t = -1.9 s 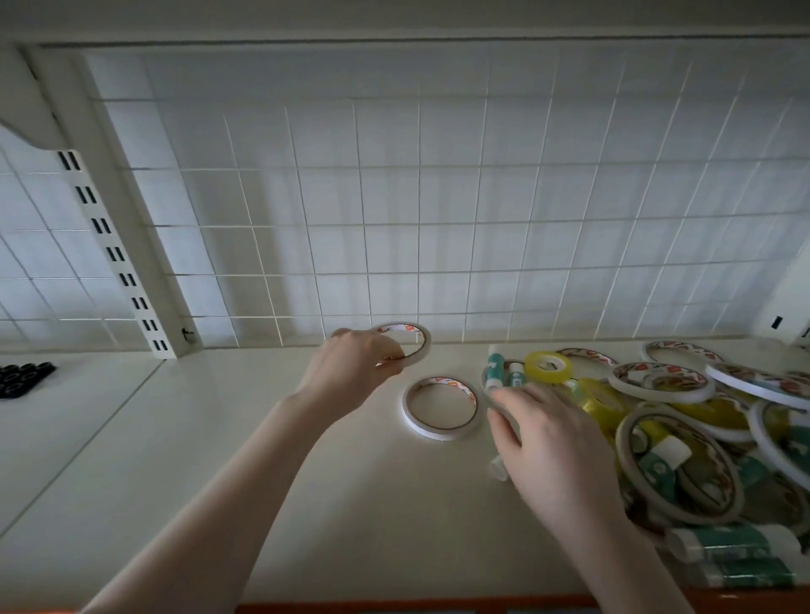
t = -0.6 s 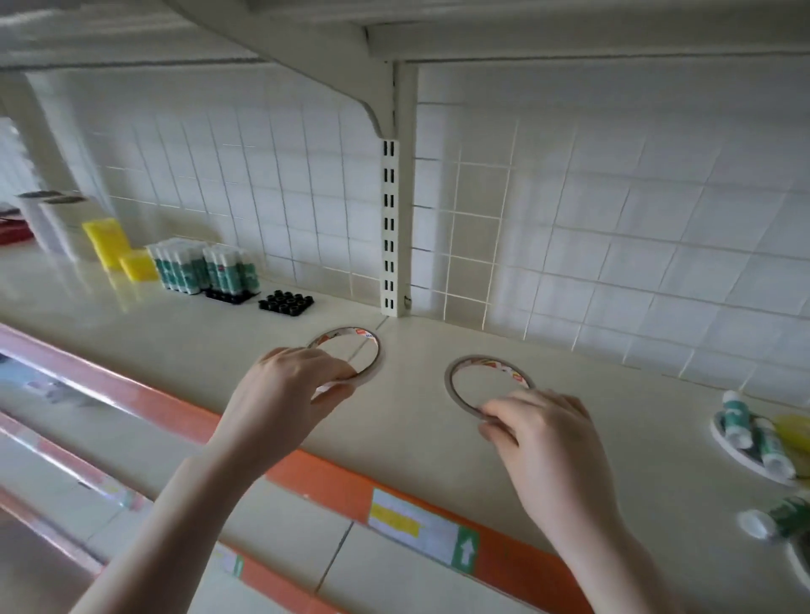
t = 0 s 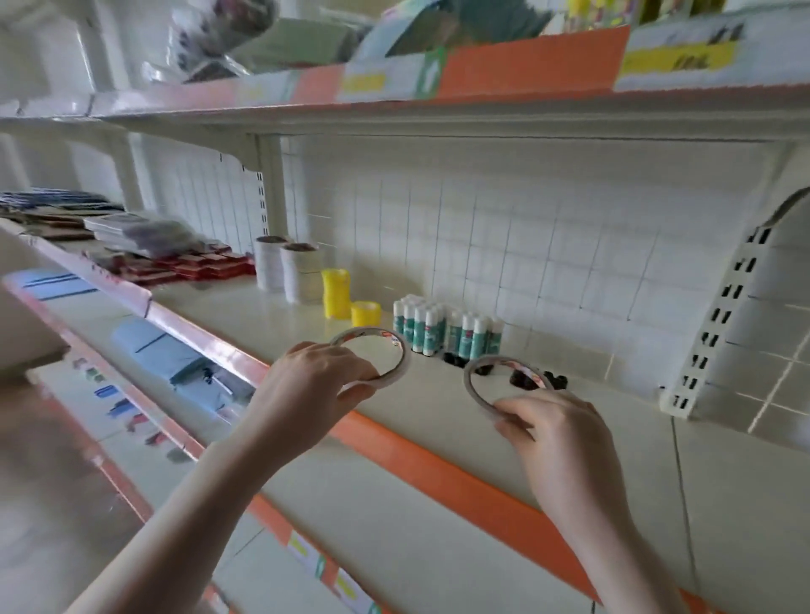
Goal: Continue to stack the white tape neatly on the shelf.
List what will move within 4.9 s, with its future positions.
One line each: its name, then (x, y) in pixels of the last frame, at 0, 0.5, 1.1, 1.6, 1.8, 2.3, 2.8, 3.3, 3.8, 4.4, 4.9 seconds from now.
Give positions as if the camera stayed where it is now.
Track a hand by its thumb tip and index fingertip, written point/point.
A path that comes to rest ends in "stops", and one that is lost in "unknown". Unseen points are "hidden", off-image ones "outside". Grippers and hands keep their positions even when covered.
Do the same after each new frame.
white tape roll: (370, 357) (244, 268) (238, 224) (266, 232) stops
white tape roll: (508, 386) (343, 282) (292, 245) (294, 236) (296, 237) (294, 237) stops
left hand: (368, 393)/(369, 385) (245, 290)/(245, 288) (236, 234)/(242, 232) (264, 237)/(270, 239) stops
right hand: (502, 441)/(498, 428) (337, 308)/(337, 305) (288, 261)/(286, 262) (290, 249)/(288, 248) (292, 251)/(290, 250) (290, 249)/(290, 250) (287, 249)/(286, 247) stops

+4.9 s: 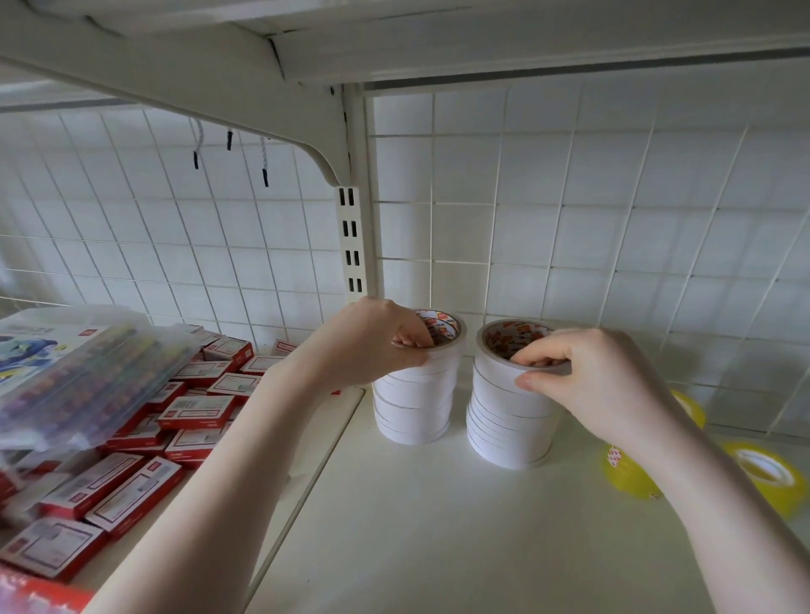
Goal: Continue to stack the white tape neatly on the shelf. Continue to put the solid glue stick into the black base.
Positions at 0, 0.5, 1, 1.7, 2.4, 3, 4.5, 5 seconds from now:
left hand: (425, 354)/(433, 344) (435, 414)/(430, 361) (608, 598)/(578, 507) outside unknown
right hand: (515, 379)/(506, 367) (646, 420)/(651, 394) outside unknown

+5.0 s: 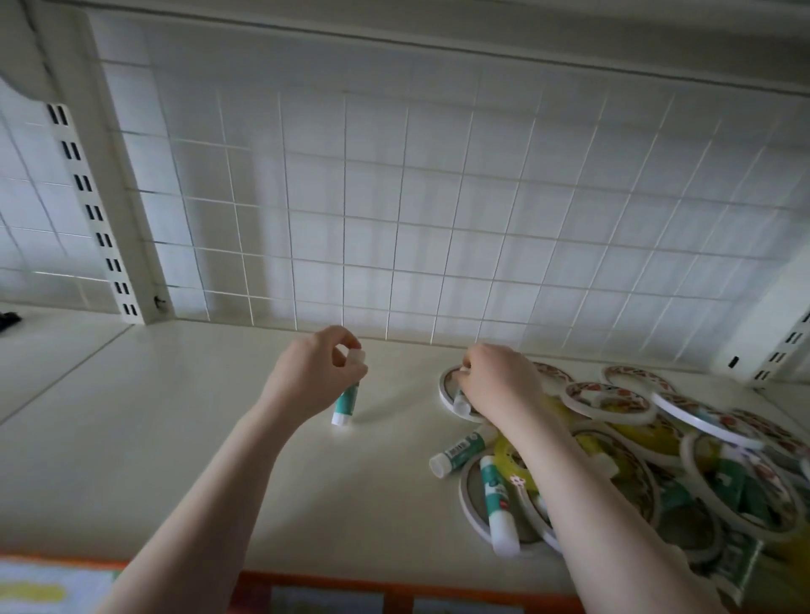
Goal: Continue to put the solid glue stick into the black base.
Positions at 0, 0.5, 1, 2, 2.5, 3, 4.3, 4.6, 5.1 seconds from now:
green and white glue stick: (348, 390) (349, 393) (346, 395) (105, 409) outside outside outside outside outside
green and white glue stick: (463, 394) (467, 396) (465, 386) (273, 391) outside outside outside stops
left hand: (362, 359)/(360, 351) (363, 359)/(358, 356) (359, 362)/(355, 359) (142, 381)/(109, 359) outside outside outside outside outside
right hand: (467, 360)/(472, 367) (457, 379)/(463, 351) (456, 374)/(450, 341) (273, 371)/(276, 353) outside outside outside outside outside

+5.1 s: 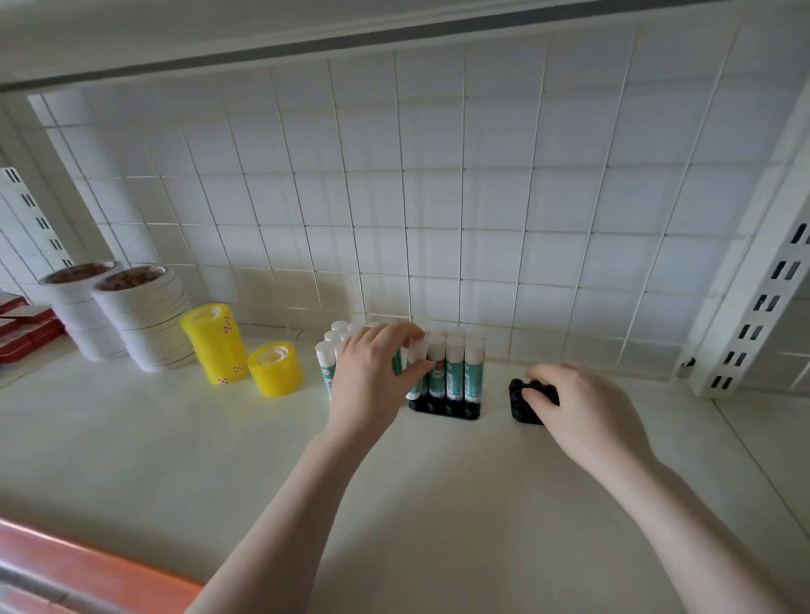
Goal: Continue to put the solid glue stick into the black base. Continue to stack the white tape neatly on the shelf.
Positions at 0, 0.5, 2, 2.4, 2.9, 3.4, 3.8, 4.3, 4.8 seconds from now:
left hand: (428, 362)/(419, 341) (428, 358)/(421, 341) (424, 361)/(420, 350) (422, 360)/(419, 347) (450, 399)/(445, 363) (674, 516)/(652, 459) outside outside outside
right hand: (532, 381)/(530, 374) (532, 377)/(530, 370) (542, 378)/(537, 366) (541, 379)/(538, 375) (635, 398)/(625, 388) outside outside unknown

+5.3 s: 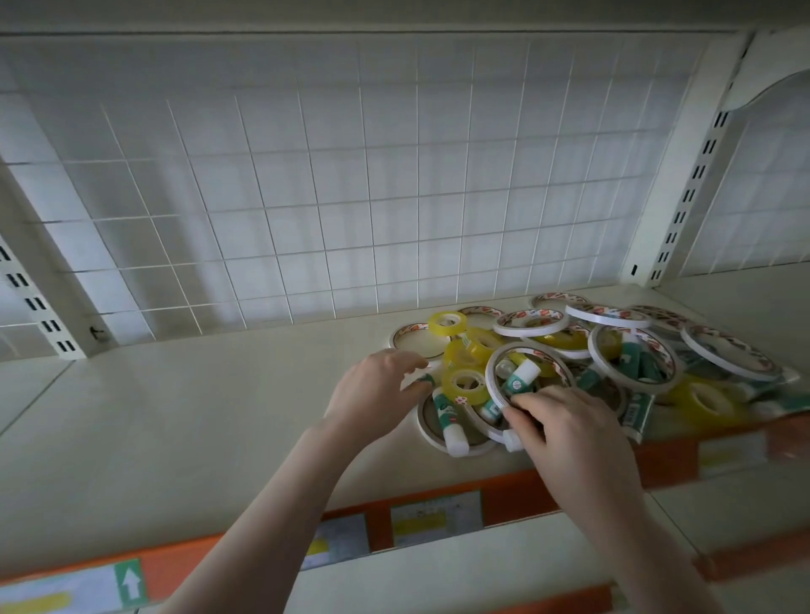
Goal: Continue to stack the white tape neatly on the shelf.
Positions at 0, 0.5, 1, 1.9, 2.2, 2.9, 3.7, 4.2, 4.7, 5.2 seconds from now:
white tape roll: (529, 380) (527, 378) (525, 358) (657, 369) (618, 356) (199, 380) outside outside outside outside
green and white glue stick: (509, 391) (509, 391) (509, 391) (533, 395) (516, 372) outside outside outside outside outside
left hand: (432, 375)/(427, 359) (412, 373)/(414, 357) (402, 371)/(406, 358) (536, 365)/(543, 350) (504, 344)/(514, 332) (4, 413)/outside outside outside outside outside
right hand: (511, 415)/(521, 421) (500, 398)/(498, 390) (514, 407)/(518, 383) (644, 421)/(650, 402) (609, 403)/(615, 383) (202, 439)/(184, 427) outside outside outside outside

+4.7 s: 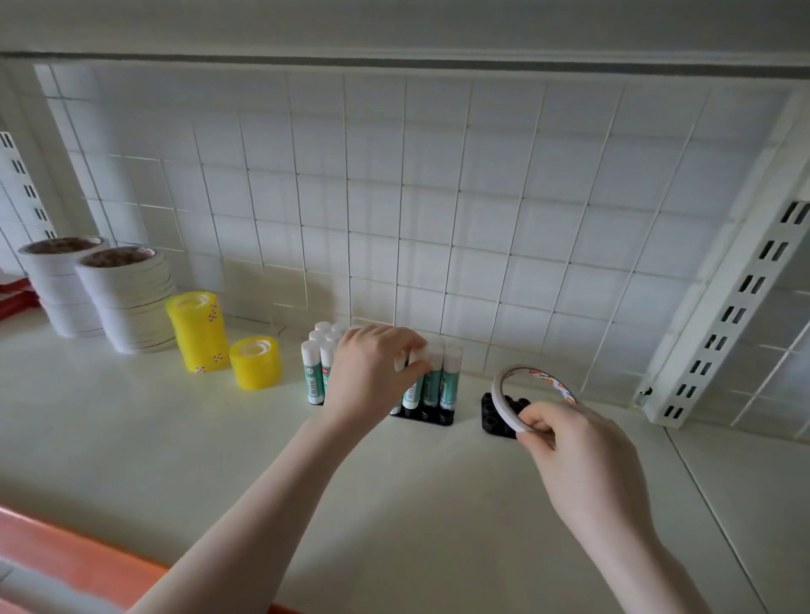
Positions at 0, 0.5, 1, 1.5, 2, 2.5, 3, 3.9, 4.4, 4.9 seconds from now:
white tape roll: (535, 401) (531, 404) (533, 387) (433, 325) (190, 269) (102, 240) (103, 250) stops
left hand: (425, 366)/(418, 355) (419, 370)/(415, 364) (421, 375)/(413, 366) (326, 334)/(319, 325) (64, 329)/(76, 323) (48, 346)/(42, 335) (51, 352)/(45, 336) (48, 355)/(48, 338) (45, 352)/(50, 335) (74, 375)/(80, 351)
right hand: (523, 439)/(520, 434) (520, 438)/(517, 434) (524, 424)/(522, 425) (426, 357)/(427, 360) (178, 297)/(174, 294) (92, 261)/(83, 256) (98, 264)/(89, 261) (96, 267)/(84, 263) (90, 260)/(94, 249) (223, 366)/(250, 365)

